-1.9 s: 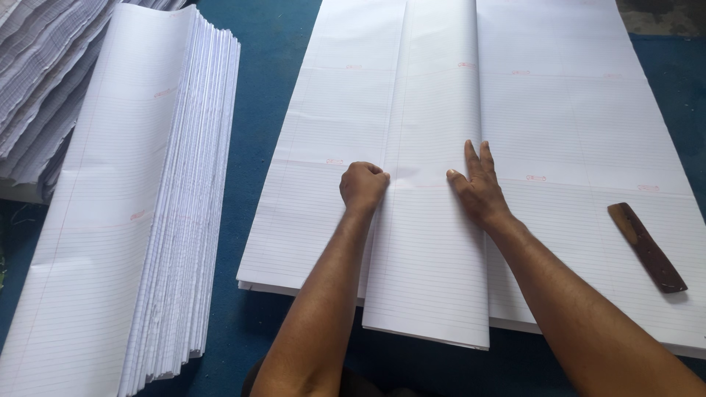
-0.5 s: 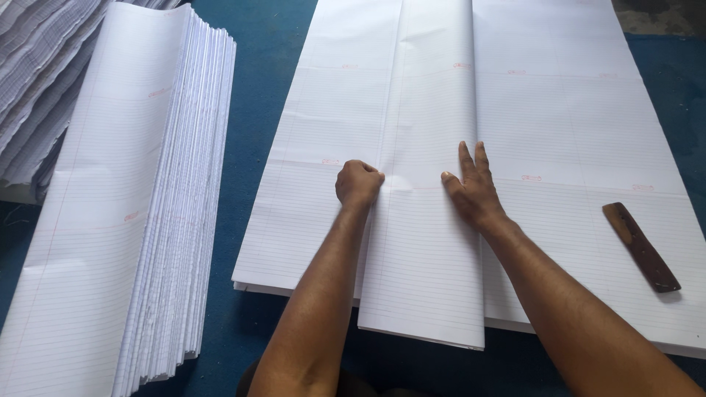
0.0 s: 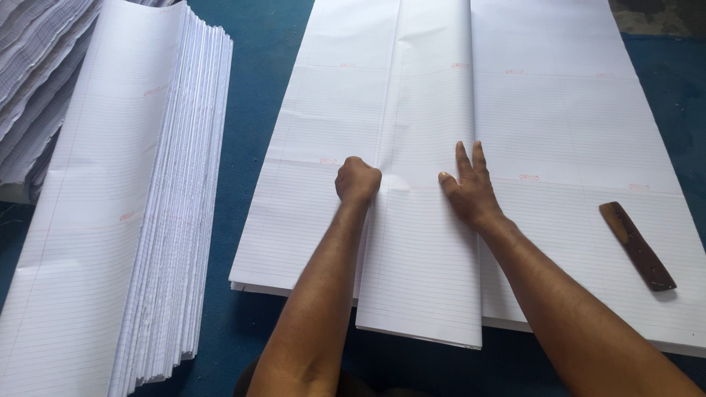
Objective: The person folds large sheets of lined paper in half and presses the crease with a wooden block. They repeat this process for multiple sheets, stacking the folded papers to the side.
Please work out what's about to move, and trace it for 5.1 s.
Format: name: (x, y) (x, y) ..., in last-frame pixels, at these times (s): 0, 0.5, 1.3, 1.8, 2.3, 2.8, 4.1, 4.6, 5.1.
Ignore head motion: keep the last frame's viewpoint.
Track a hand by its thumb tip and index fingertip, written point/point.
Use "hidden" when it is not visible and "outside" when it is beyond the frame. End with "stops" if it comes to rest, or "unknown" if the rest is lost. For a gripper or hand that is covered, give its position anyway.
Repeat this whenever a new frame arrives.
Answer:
dark wooden block: (637, 246) (637, 246) (637, 246) (637, 246) (633, 251) (597, 205) (471, 153) stops
left hand: (370, 175)/(370, 176) (376, 180)/(374, 180) (418, 184)/(416, 131) (415, 183)/(426, 136) (426, 174)/(426, 138) (428, 175)/(426, 132) (426, 174)/(406, 135) (401, 135)/(385, 130) (382, 130)/(376, 130)
right hand: (442, 176)/(462, 144) (439, 178)/(461, 147) (446, 170)/(455, 149) (563, 188)/(570, 177) (617, 253)/(638, 223) (581, 205)/(585, 201) (468, 176)/(456, 157) stops

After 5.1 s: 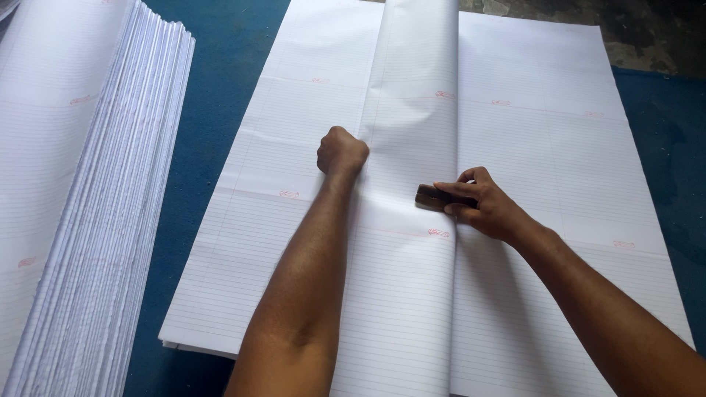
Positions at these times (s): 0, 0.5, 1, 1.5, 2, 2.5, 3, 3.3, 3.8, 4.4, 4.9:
dark wooden block: (450, 200) (450, 200) (450, 200) (452, 187) (453, 150) (453, 128) (455, 107) (454, 96) (454, 75) (455, 55) (455, 37)
left hand: (358, 151)/(352, 150) (363, 150)/(348, 152) (365, 149)/(347, 150) (360, 154)/(350, 152) (359, 154)/(350, 153) (358, 152)/(350, 152) (359, 162)/(354, 163) (361, 169)/(353, 168) (358, 174)/(351, 170) (355, 177)/(346, 172) (353, 180)/(344, 174)
right hand: (446, 212)/(434, 191) (445, 213)/(434, 191) (447, 213)/(435, 192) (449, 201)/(439, 180) (449, 164)/(442, 146) (449, 141)/(444, 122) (453, 124)/(450, 105) (453, 115)/(450, 97) (454, 95)/(454, 78) (457, 75)/(456, 59) (457, 55)/(460, 37)

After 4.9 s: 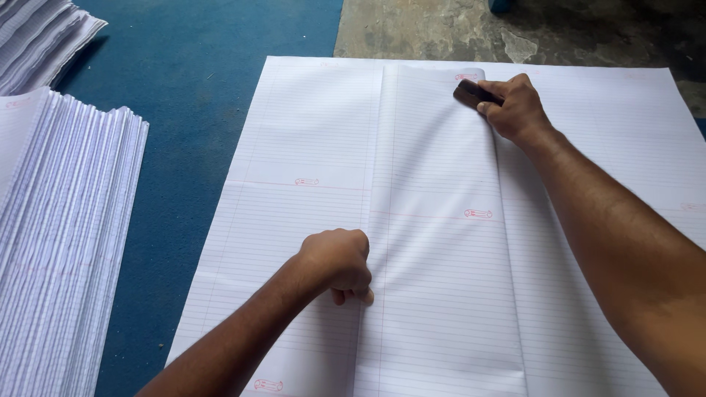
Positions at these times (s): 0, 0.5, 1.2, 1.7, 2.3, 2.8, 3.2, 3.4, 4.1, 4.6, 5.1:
dark wooden block: (482, 98) (486, 80) (487, 97) (485, 132) (487, 179) (488, 204) (490, 213) (489, 213) (489, 238) (493, 286) (499, 340)
left hand: (362, 300)/(349, 292) (367, 303)/(353, 297) (369, 295)/(359, 285) (367, 283)/(358, 270) (355, 273)/(352, 270) (371, 293)/(358, 291) (372, 343)/(358, 353) (367, 344)/(355, 355) (357, 327)/(349, 333) (360, 316)/(346, 315) (356, 309)/(347, 305)
right hand: (478, 107)/(480, 84) (478, 86)/(486, 63) (479, 106)/(483, 83) (480, 142)/(477, 120) (482, 188)/(476, 166) (482, 215)/(477, 190) (483, 225)/(479, 198) (484, 226)/(479, 200) (484, 252)/(477, 227) (485, 301)/(475, 270) (491, 354)/(482, 317)

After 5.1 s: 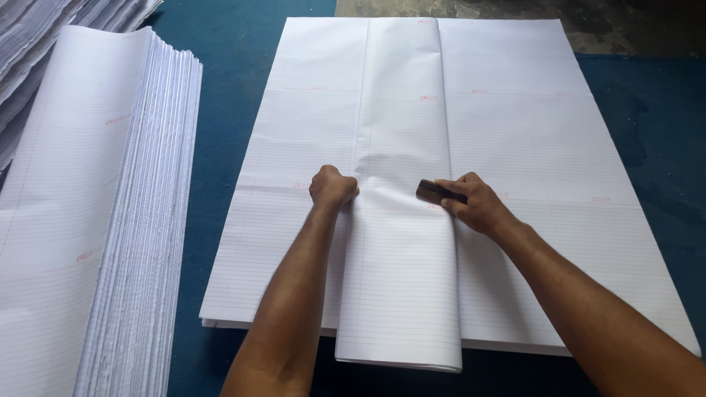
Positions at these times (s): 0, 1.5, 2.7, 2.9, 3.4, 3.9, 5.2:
folded bundle of lined paper: (404, 165) (403, 165) (405, 166) (407, 167) (404, 160) (401, 147) (400, 143)
dark wooden block: (447, 196) (449, 200) (449, 246) (449, 241) (446, 215) (445, 200) (449, 224)
left hand: (351, 191)/(345, 189) (357, 223)/(350, 225) (353, 217)/(349, 218) (354, 219)/(348, 217) (357, 209)/(350, 209) (359, 197)/(352, 199) (357, 225)/(344, 226)
right hand: (441, 204)/(436, 186) (444, 209)/(440, 191) (445, 256)/(440, 234) (447, 253)/(445, 230) (444, 226)/(447, 207) (443, 210)/(443, 192) (446, 234)/(444, 215)

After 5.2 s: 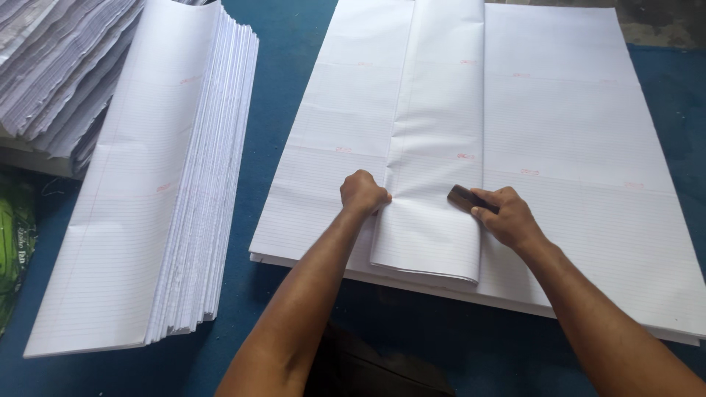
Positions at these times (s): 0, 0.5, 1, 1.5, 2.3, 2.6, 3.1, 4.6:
dark wooden block: (477, 203) (474, 228) (472, 261) (470, 273) (480, 262) (588, 244) (676, 263) outside
left hand: (388, 197)/(376, 196) (388, 196)/(376, 197) (389, 193)/(376, 192) (388, 196)/(376, 194) (373, 204)/(383, 183) (372, 202)/(380, 183) (370, 203)/(376, 185) (455, 173)/(449, 163)
right hand: (472, 212)/(472, 195) (470, 239)/(469, 219) (468, 270)/(462, 247) (468, 282)/(456, 260) (476, 269)/(463, 249) (578, 233)/(583, 216) (677, 254)/(685, 241) (593, 226)/(592, 209)

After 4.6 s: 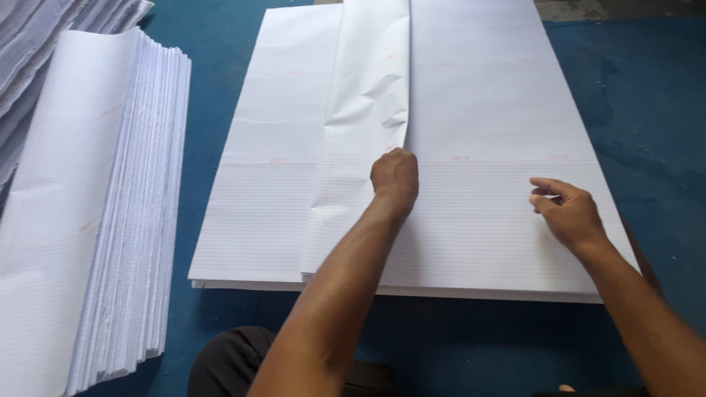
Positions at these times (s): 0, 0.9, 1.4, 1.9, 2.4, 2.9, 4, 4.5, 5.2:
folded bundle of lined paper: (366, 121) (331, 132) (313, 147) (312, 147) (261, 139) (132, 154) (103, 211) (102, 214) (111, 214)
left hand: (400, 167)/(394, 158) (313, 116)/(312, 131) (277, 177)/(284, 184) (285, 186)/(271, 183) (228, 163)/(218, 159) (96, 180)/(90, 185) (56, 254)/(56, 248) (68, 254)/(46, 251) (90, 260)/(72, 272)
right hand: (533, 200)/(531, 184) (362, 172)/(371, 190) (347, 193)/(357, 204) (340, 200)/(352, 188) (285, 188)/(297, 169) (157, 196)/(175, 175) (130, 261)/(157, 241) (126, 279)/(180, 225) (136, 278)/(186, 236)

